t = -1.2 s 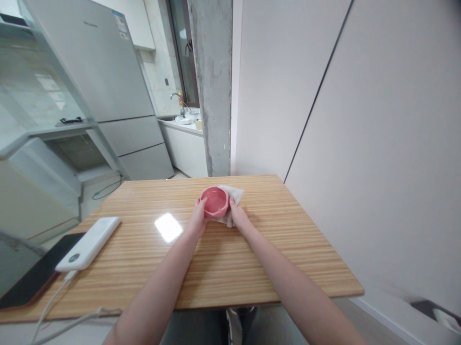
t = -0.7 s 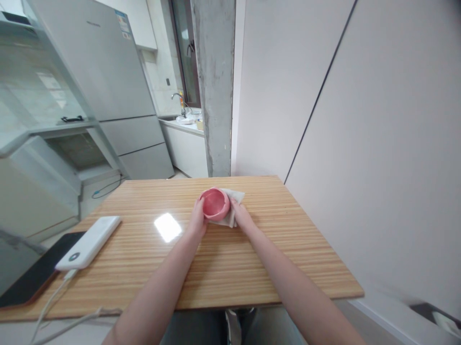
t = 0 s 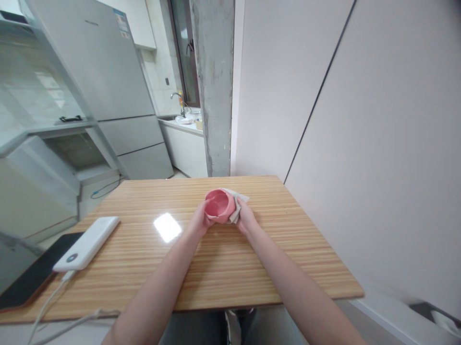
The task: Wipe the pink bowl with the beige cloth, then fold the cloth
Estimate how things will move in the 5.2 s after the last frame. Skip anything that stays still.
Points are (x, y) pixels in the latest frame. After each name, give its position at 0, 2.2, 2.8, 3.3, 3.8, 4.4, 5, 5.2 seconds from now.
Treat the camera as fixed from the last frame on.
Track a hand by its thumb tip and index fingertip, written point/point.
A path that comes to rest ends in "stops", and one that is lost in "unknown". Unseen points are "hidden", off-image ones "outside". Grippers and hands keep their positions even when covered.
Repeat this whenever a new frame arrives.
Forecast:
pink bowl: (220, 206) hidden (275, 199) stops
beige cloth: (236, 204) (228, 217) (215, 210) (216, 211) (216, 210) (221, 207) (219, 211) (225, 224)
left hand: (212, 200)/(215, 198) (227, 218)/(226, 221) (186, 193)/(185, 193) (189, 204)/(189, 210) (185, 206)/(185, 207) (210, 206)/(214, 196) (223, 208)/(225, 207) (211, 199)/(215, 204)

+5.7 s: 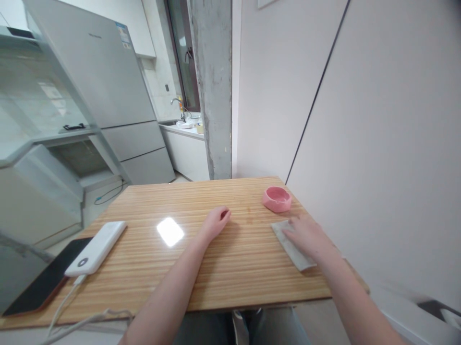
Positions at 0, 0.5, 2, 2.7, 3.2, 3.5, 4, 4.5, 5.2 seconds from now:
pink bowl: (277, 199) (277, 199) (245, 193) (165, 199) (155, 208) stops
beige cloth: (301, 245) (305, 241) (305, 241) (305, 241) (305, 241) (309, 240) (234, 246) (134, 255) (132, 258)
left hand: (230, 212)/(230, 219) (225, 220)/(228, 218) (226, 213)/(226, 197) (178, 205)/(172, 205) (167, 213)/(161, 208) (169, 205)/(160, 199) (232, 250)/(232, 235) (162, 253)/(168, 247) (230, 220)/(233, 218)
right hand: (282, 227)/(284, 222) (223, 218)/(213, 212) (244, 206)/(242, 202) (228, 209)/(224, 194) (228, 208)/(224, 197) (274, 217)/(271, 207) (244, 234)/(242, 221) (234, 242)/(227, 232) (229, 218)/(222, 213)

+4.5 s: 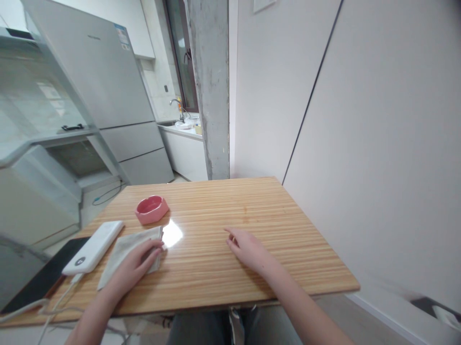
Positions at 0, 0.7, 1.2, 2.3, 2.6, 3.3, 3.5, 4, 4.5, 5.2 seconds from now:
pink bowl: (152, 210) (152, 210) (152, 210) (152, 210) (152, 209) (223, 209) (225, 214) stops
beige cloth: (130, 254) (128, 257) (128, 257) (128, 257) (128, 257) (128, 257) (128, 257) (128, 257) (133, 258) (225, 215)
left hand: (158, 253)/(165, 247) (226, 220)/(230, 219) (226, 220)/(229, 218) (186, 200)/(186, 192) (169, 210)/(160, 204) (225, 222)/(223, 222) (228, 227)/(225, 227) (181, 206)/(183, 201) (124, 258)/(110, 260) (220, 198)/(215, 186)
right hand: (229, 241)/(223, 232) (226, 218)/(218, 213) (226, 218)/(218, 214) (222, 209)/(220, 200) (223, 208)/(220, 202) (236, 196)/(230, 194) (234, 203)/(227, 201) (233, 207)/(227, 203) (231, 200)/(227, 202) (226, 206)/(222, 202)

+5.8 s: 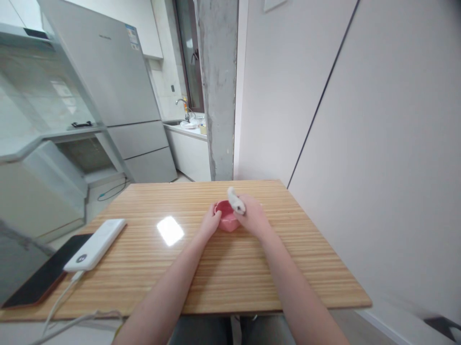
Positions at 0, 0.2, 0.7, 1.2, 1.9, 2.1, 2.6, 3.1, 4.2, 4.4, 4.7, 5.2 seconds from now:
pink bowl: (228, 217) (226, 213) (220, 201) (219, 202) (222, 198) (218, 199) stops
beige cloth: (237, 202) (232, 214) (229, 206) (227, 212) (230, 209) (225, 209) (225, 211) (224, 212) (225, 212) (225, 213) (225, 211) (223, 217)
left hand: (221, 211)/(221, 204) (218, 209)/(221, 205) (220, 204)/(215, 201) (221, 204)/(215, 195) (225, 206)/(210, 190) (215, 207)/(209, 190) (215, 204)/(210, 195) (219, 202)/(212, 195) (220, 204)/(208, 193) (218, 204)/(205, 189) stops
right hand: (234, 211)/(233, 206) (225, 229)/(225, 219) (224, 216)/(220, 215) (221, 220)/(215, 217) (225, 214)/(218, 211) (221, 217)/(215, 216) (221, 216)/(218, 215) (223, 217)/(217, 215) (221, 217)/(217, 214) (221, 217)/(217, 215) (223, 215)/(218, 214) (221, 219)/(218, 218)

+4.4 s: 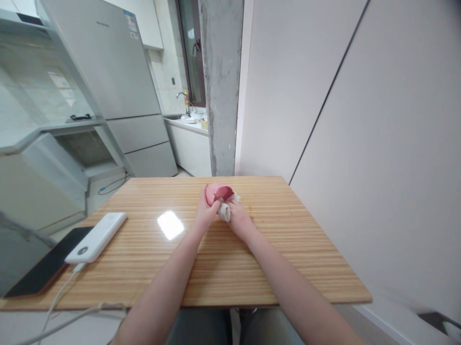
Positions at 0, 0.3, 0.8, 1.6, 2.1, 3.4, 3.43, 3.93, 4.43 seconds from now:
left hand: (220, 199)/(207, 184) (222, 197)/(206, 185) (219, 197)/(206, 185) (211, 199)/(208, 187) (216, 196)/(209, 186) (222, 198)/(211, 190) (223, 198)/(213, 191) (222, 198)/(210, 190) (220, 196)/(208, 187)

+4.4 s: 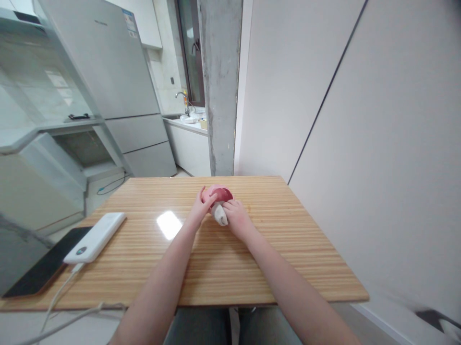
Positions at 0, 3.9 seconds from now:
pink bowl: (218, 198) (227, 209)
beige cloth: (220, 214) (236, 198)
left hand: (219, 196)/(206, 187) (223, 196)/(227, 191)
right hand: (220, 214)/(218, 213) (238, 204)/(232, 198)

